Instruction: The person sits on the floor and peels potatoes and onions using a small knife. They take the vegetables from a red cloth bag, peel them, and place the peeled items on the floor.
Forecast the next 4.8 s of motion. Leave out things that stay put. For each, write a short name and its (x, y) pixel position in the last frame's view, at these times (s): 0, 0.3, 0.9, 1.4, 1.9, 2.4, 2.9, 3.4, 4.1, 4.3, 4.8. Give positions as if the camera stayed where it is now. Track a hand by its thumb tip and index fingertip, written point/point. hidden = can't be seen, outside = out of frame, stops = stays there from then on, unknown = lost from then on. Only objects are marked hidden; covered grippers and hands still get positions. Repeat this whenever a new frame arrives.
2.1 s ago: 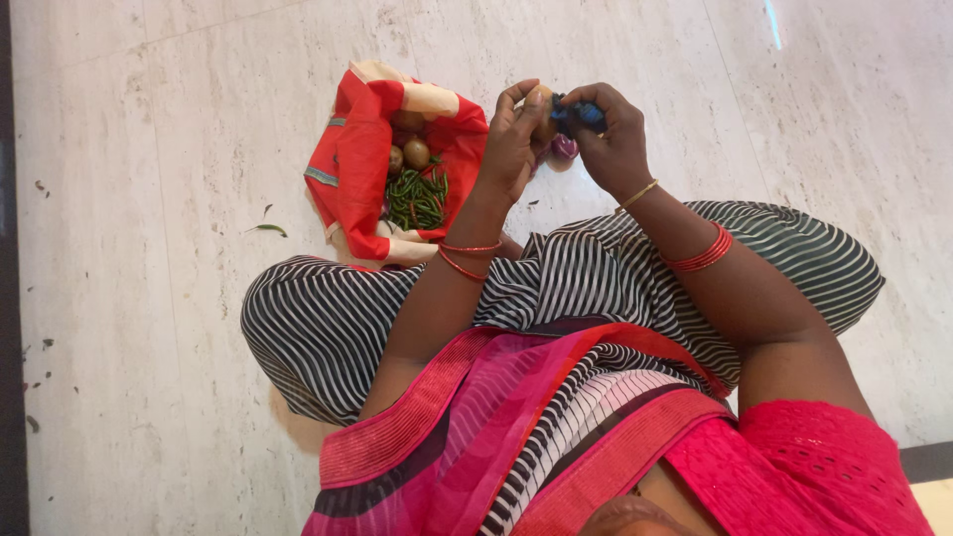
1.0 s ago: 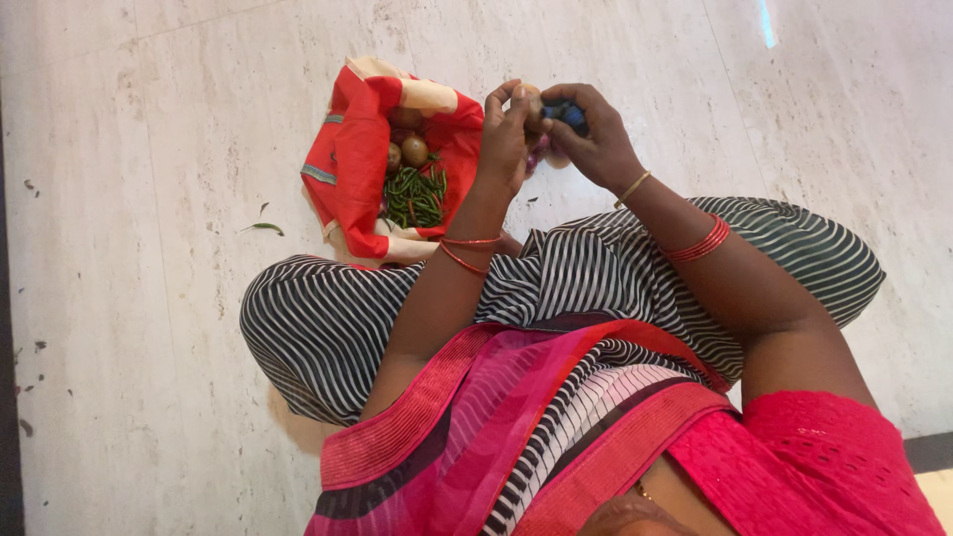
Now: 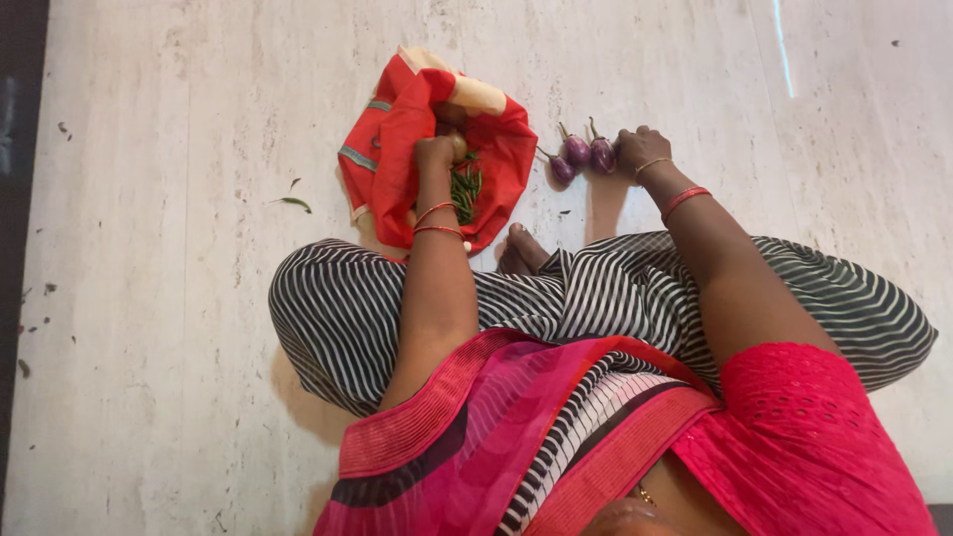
blue cloth scrap: (643, 96) (653, 92) (673, 83) (632, 73) (633, 33) (669, 119) (611, 149) (630, 144) (615, 153) (643, 136) (617, 159)
small brown potato: (625, 118) (628, 126) (633, 141) stops
larger tan potato: (456, 146) (456, 146) (456, 146) (467, 149) (479, 152) (628, 59) (608, 165) (612, 163) (612, 156) (638, 169) (606, 151)
left hand: (447, 129)/(448, 137) (445, 142)/(429, 123) (483, 158)/(449, 125) (476, 162)/(453, 129) (481, 150)/(465, 140) (538, 52)/(554, 32) (576, 138)/(585, 136) (593, 151)/(581, 139) (581, 148)/(565, 138) (611, 163)/(589, 144) (571, 146)/(560, 122)
right hand: (605, 164)/(618, 145) (606, 164)/(618, 150) (671, 90)/(677, 63) (634, 78)/(625, 63) (642, 37)/(619, 23) (665, 127)/(658, 108) (622, 162)/(612, 126) (631, 158)/(633, 137) (620, 161)/(618, 137) (640, 141)/(638, 119) (616, 166)/(615, 147)

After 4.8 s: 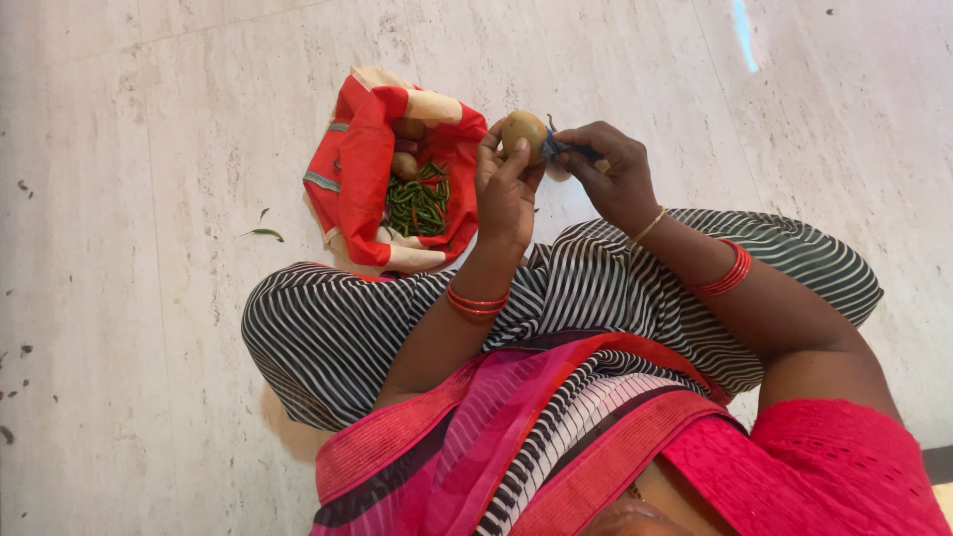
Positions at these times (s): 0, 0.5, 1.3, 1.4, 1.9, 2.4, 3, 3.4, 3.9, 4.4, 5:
blue cloth scrap: (563, 147) (570, 139) (559, 131) (551, 133) (540, 157) (581, 130) (550, 153) (540, 166) (559, 148) (580, 130) (545, 160)
larger tan potato: (524, 136) (547, 152) (556, 158) (548, 157) (519, 138) (564, 156) (525, 147) (530, 145) (540, 144) (564, 162) (529, 143)
left hand: (521, 140)/(510, 120) (541, 140)/(554, 132) (549, 155)/(536, 125) (542, 155)/(528, 125) (502, 139)/(501, 132) (555, 155)/(547, 137) (517, 141)/(514, 138) (514, 141)/(528, 135) (525, 143)/(527, 137) (563, 157)/(561, 136) (518, 139)/(512, 137)
right hand: (563, 154)/(559, 137) (574, 146)/(568, 129) (579, 141)/(563, 120) (576, 145)/(560, 123) (552, 174)/(543, 157) (585, 135)/(577, 120) (565, 162)/(557, 146) (557, 176)/(549, 159) (576, 156)/(568, 138) (592, 135)/(581, 120) (557, 176)/(548, 161)

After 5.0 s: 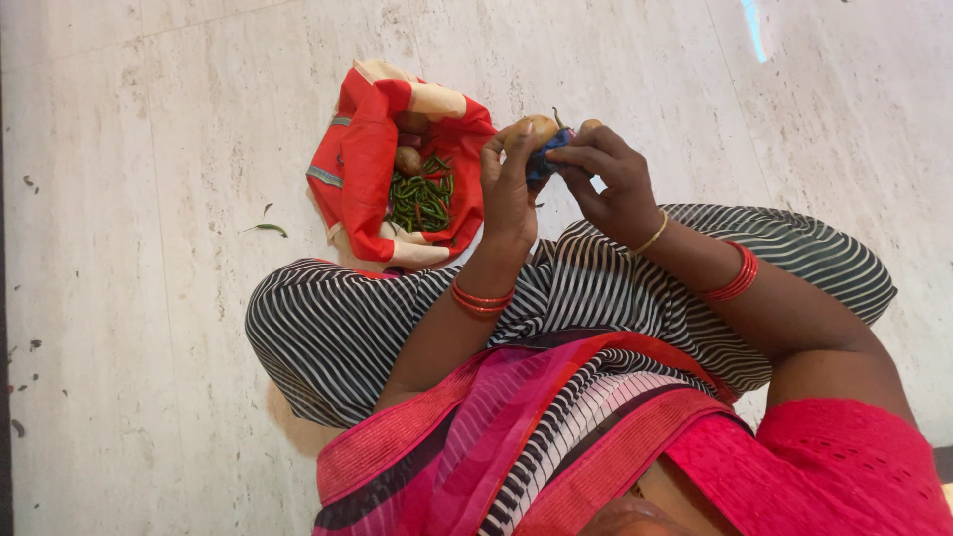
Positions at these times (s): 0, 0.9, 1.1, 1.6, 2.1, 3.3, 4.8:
blue cloth scrap: (549, 153) (589, 124) (585, 125) (561, 141) (565, 145) (557, 147) (578, 126)
larger tan potato: (533, 136) (570, 151) (574, 157) (531, 141) (542, 136) (539, 138) (554, 156)
left hand: (522, 132)/(517, 130) (568, 150)/(556, 126) (581, 158)/(573, 129) (531, 135)/(524, 129) (524, 131)/(547, 133) (524, 132)/(522, 129) (554, 142)/(555, 135)
right hand: (562, 170)/(553, 154) (601, 132)/(589, 115) (597, 132)/(587, 115) (570, 160)/(560, 142) (577, 155)/(567, 138) (565, 168)/(556, 152) (585, 142)/(577, 126)

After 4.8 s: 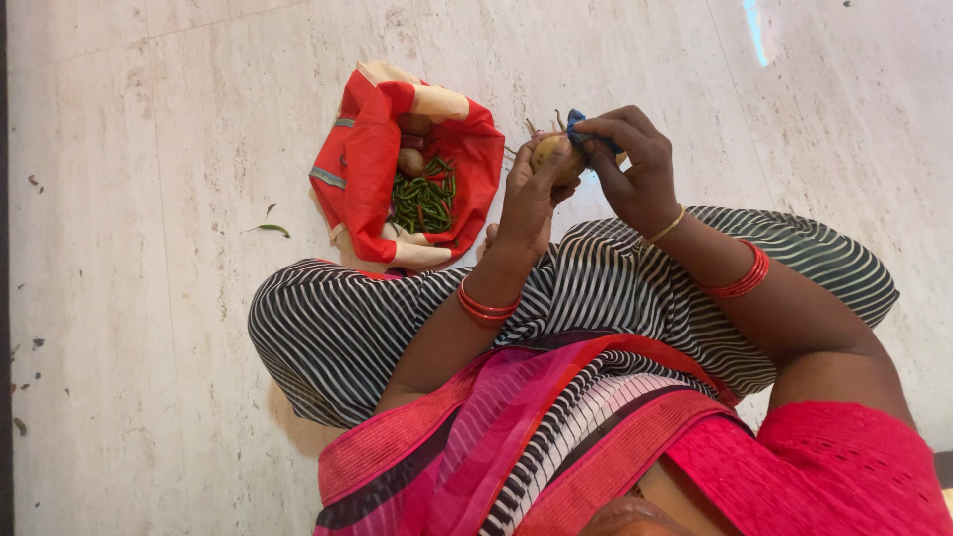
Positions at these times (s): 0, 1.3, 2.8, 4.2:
blue cloth scrap: (581, 128) (595, 131) (590, 134) (547, 176)
larger tan potato: (557, 158) (573, 159) (553, 143) (535, 140)
left hand: (557, 143)/(557, 137) (573, 148)/(570, 130) (542, 137)/(536, 133) (526, 133)/(526, 132)
right hand: (588, 143)/(579, 127) (604, 130)/(594, 116) (596, 140)/(590, 127) (554, 188)/(549, 174)

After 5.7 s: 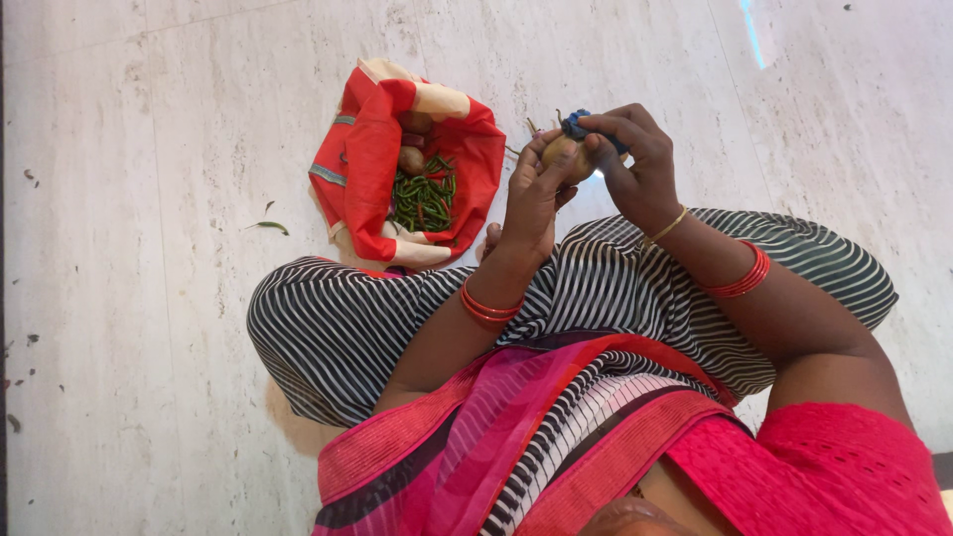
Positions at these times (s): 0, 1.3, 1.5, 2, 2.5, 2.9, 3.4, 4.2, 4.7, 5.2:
blue cloth scrap: (578, 125) (583, 140) (593, 128) (584, 131) (548, 171) (580, 148) (600, 124) (560, 162) (572, 153) (593, 126)
larger tan potato: (567, 158) (547, 142) (562, 152) (562, 158) (534, 144) (546, 141) (575, 160) (536, 142) (545, 140) (568, 154)
left hand: (564, 149)/(560, 135) (537, 138)/(530, 139) (560, 149)/(547, 134) (559, 145)/(557, 134) (525, 133)/(521, 132) (531, 133)/(531, 140) (575, 152)/(573, 137) (535, 140)/(523, 133) (537, 138)/(524, 137) (571, 151)/(558, 128)
right hand: (588, 138)/(583, 121) (581, 152)/(581, 134) (595, 136)/(592, 120) (589, 142)/(583, 126) (548, 195)/(544, 180) (576, 159)/(578, 143) (603, 129)/(603, 114) (557, 182)/(556, 165) (565, 169)/(568, 153) (596, 135)/(594, 120)

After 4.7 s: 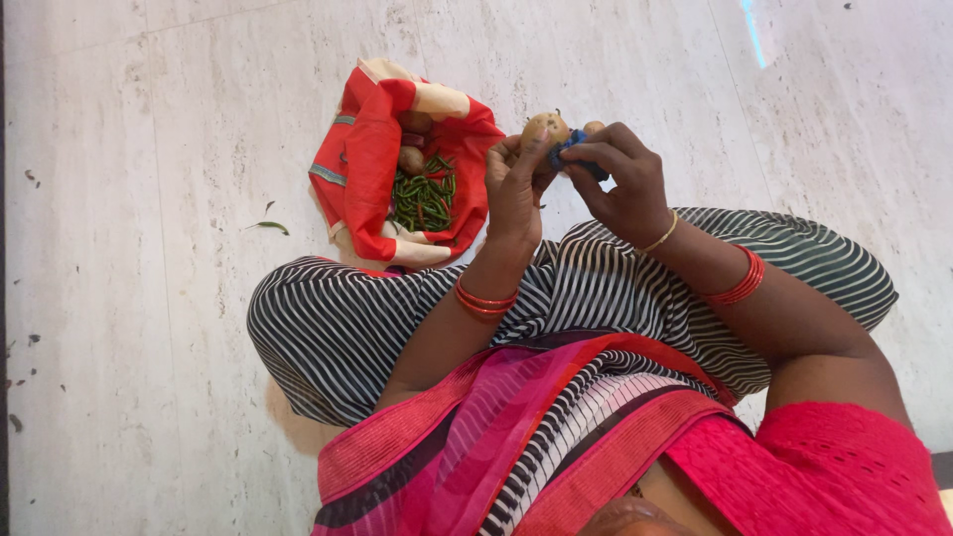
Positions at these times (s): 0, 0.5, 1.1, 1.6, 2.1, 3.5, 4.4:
blue cloth scrap: (572, 152) (593, 124) (551, 162) (585, 136) (595, 119) (580, 137) (581, 133)
larger tan potato: (545, 138) (568, 153) (542, 137) (552, 139) (570, 148) (541, 135) (548, 143)
left hand: (537, 137)/(524, 136) (571, 150)/(558, 127) (531, 132)/(526, 129) (542, 136)/(541, 130) (568, 145)/(565, 130) (536, 132)/(538, 121) (548, 140)/(534, 119)
right hand: (565, 168)/(568, 152) (596, 133)/(593, 118) (555, 185)/(553, 169) (590, 144)/(588, 130) (599, 131)/(597, 116) (578, 155)/(579, 139) (579, 145)/(579, 130)

